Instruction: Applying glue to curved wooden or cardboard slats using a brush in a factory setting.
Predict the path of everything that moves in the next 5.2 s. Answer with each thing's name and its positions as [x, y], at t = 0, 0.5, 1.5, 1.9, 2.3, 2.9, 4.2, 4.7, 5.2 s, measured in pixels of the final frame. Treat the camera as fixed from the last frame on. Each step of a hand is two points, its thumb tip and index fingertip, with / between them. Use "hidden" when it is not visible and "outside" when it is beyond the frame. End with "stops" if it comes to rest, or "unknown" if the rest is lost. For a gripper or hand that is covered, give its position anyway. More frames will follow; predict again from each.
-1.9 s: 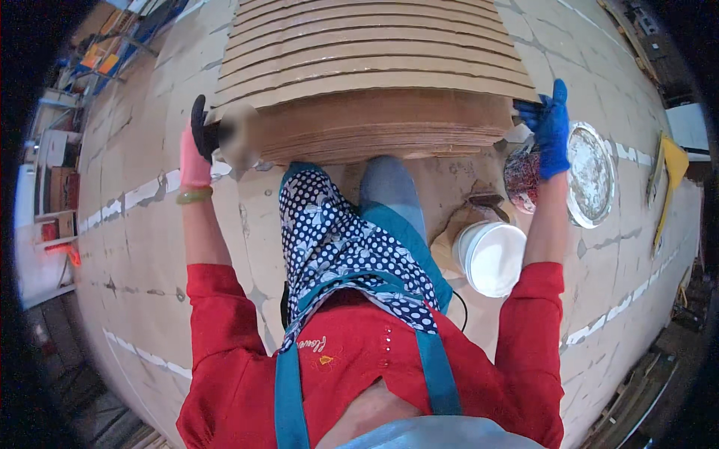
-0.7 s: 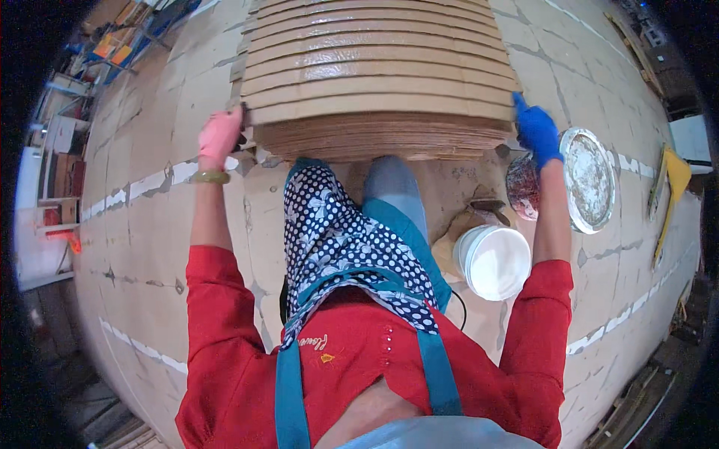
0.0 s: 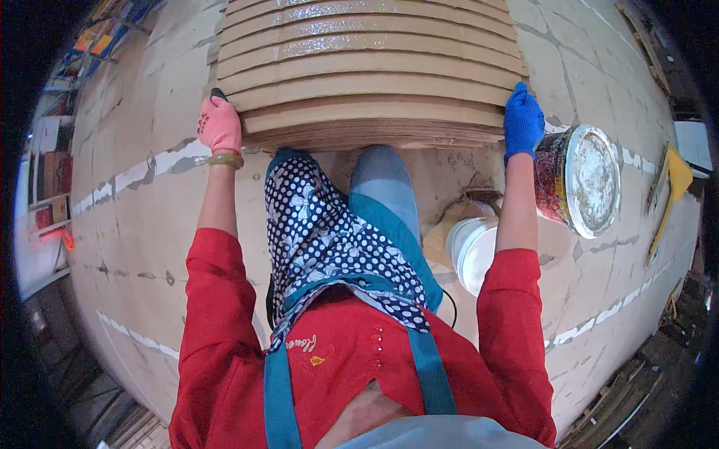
fanned stack of cardboard sheets: [368, 52] [365, 48] [375, 40] [369, 46] [370, 42] [368, 44] [367, 35] [369, 33] [370, 30]
left hand: [216, 96]/[213, 103] [222, 116]/[219, 113] [218, 94]/[213, 104] [228, 117]/[217, 119] [214, 107]/[212, 99] [216, 96]/[215, 106] [231, 80]/[232, 82] [219, 74]/[227, 77] [230, 69]/[233, 69]
right hand: [519, 84]/[518, 101] [511, 117]/[516, 99] [524, 100]/[526, 97] [513, 114]/[508, 97] [523, 102]/[522, 97] [513, 84]/[512, 98] [507, 63]/[514, 75] [506, 63]/[514, 68] [510, 56]/[510, 64]

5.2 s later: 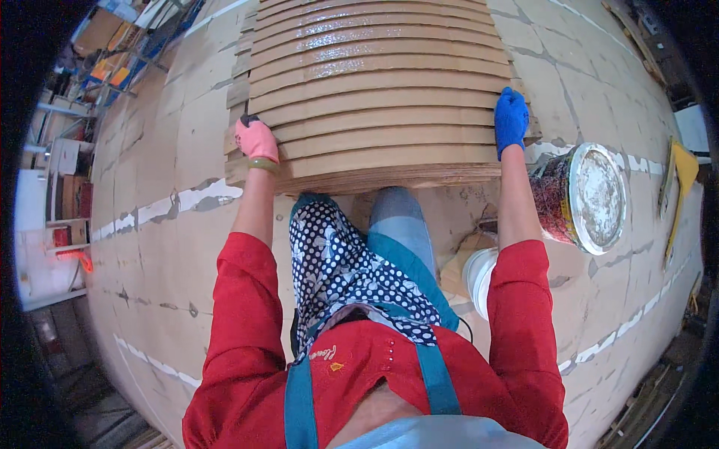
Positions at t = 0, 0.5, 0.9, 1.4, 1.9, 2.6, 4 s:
fanned stack of cardboard sheets: [376, 79] [368, 73] [364, 69] [378, 70] [367, 76] [361, 84] [367, 100]
left hand: [251, 118]/[254, 118] [229, 90]/[231, 87] [247, 75]/[249, 78] [255, 70]/[250, 73] [252, 89]/[255, 100] [245, 98]/[248, 100] [262, 148]/[265, 146]
right hand: [506, 89]/[508, 96] [511, 60]/[519, 66] [485, 54]/[497, 57] [497, 58]/[510, 63] [498, 58]/[505, 74] [496, 62]/[504, 76] [494, 110]/[508, 116]

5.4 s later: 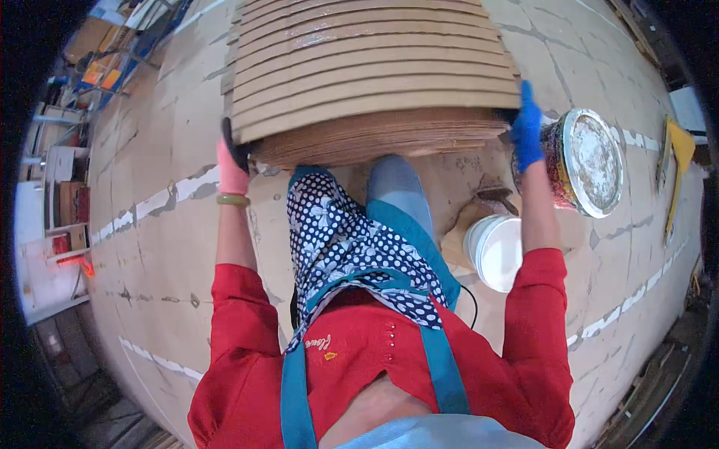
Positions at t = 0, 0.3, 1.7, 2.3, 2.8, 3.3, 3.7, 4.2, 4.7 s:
wide wooden-handled brush: [497, 196] [497, 196] hidden [506, 207] [547, 235] [515, 261] [526, 271] [540, 282] [518, 271]
left hand: [240, 133]/[239, 125] [241, 119]/[241, 126] [245, 81]/[243, 95] [271, 74]/[265, 91] [256, 78]/[249, 95] [269, 78]/[259, 92] [257, 79]/[246, 93] [250, 72]/[222, 75] [248, 61]/[254, 72]
right hand: [512, 90]/[508, 99] [508, 89]/[510, 102] [506, 161]/[498, 164] [515, 204]/[515, 198] [557, 247]/[553, 236] [516, 260]/[517, 259] [533, 273]/[531, 268] [555, 298]/[547, 287] [510, 275]/[512, 267]

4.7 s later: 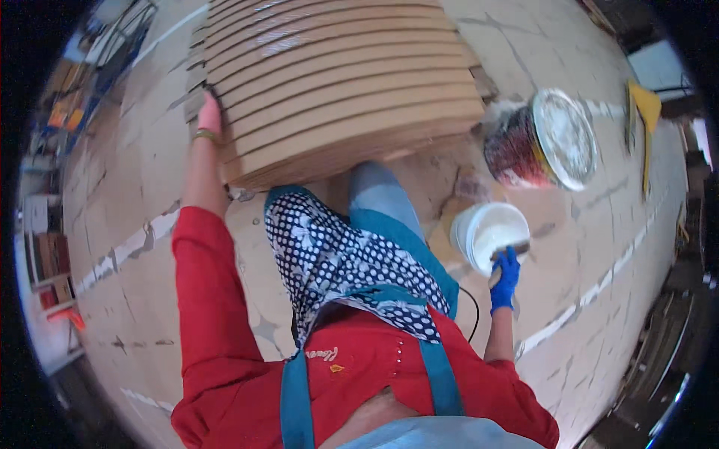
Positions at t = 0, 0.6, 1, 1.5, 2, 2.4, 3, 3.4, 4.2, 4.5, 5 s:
wide wooden-handled brush: [509, 251] [358, 68] [354, 65] [333, 15] [274, 7] [295, 112] [291, 131] [262, 59] [288, 141] outside [277, 128]
left hand: [204, 86]/[211, 96] [214, 87]/[216, 109] [214, 87]/[217, 109] [213, 85]/[217, 106] [217, 86]/[219, 106] [215, 90]/[220, 110] [215, 89]/[221, 109] [215, 86]/[221, 106] [211, 85]/[215, 101] [216, 90]/[219, 110] [216, 88]/[219, 110]
right hand: [502, 257]/[502, 248] [368, 60]/[367, 52] [351, 56]/[355, 61] outside/[336, 5] [274, 4]/outside [287, 103]/[293, 101] [278, 103]/[289, 102] [255, 52]/[267, 50] [284, 136]/[285, 133] outside [277, 121]/[285, 121]

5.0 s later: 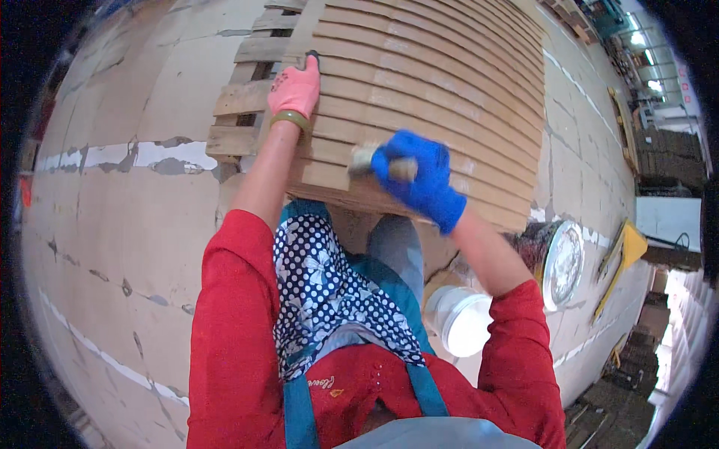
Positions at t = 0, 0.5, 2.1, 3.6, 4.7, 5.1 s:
wide wooden-handled brush: [376, 164] [467, 66] [526, 106] [514, 148] [460, 92] [452, 13]
left hand: [312, 58]/[294, 79] [318, 53]/[300, 74] [306, 55]/[281, 75] [302, 56]/[279, 76] [306, 57]/[287, 78] [312, 57]/[291, 78]
right hand: [381, 157]/[389, 163] [472, 45]/[470, 49] [539, 101]/[531, 101] [531, 132]/[525, 134] [463, 78]/[460, 83] [450, 13]/[457, 24]

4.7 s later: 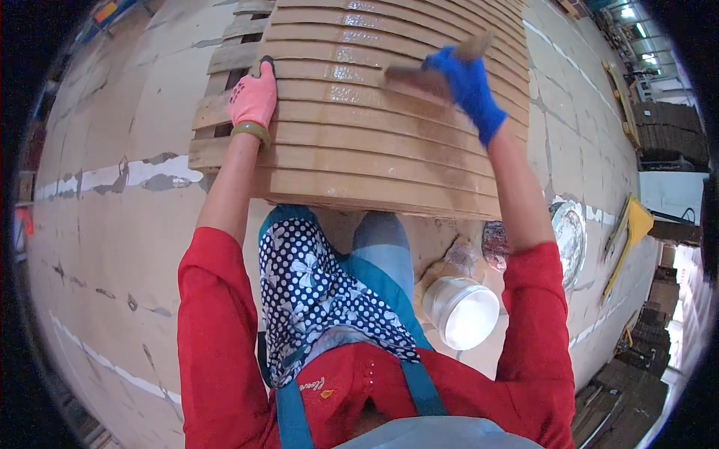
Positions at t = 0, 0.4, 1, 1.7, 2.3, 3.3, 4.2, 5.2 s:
wide wooden-handled brush: [433, 76] outside [373, 169] [350, 227] [375, 106] [469, 200] [524, 59] [473, 205]
left hand: [267, 63]/[254, 85] [273, 61]/[259, 84] [271, 66]/[261, 88] [269, 59]/[265, 71] [271, 60]/[258, 82] [263, 59]/[248, 80] [264, 61]/[247, 83] [270, 55]/[251, 76]
right hand: [434, 61]/[431, 66] outside/[418, 4] [374, 153]/[379, 156] [352, 225]/[352, 225] [375, 96]/[380, 92] [477, 197]/[474, 197] [530, 67]/[526, 63] [475, 206]/[479, 200]

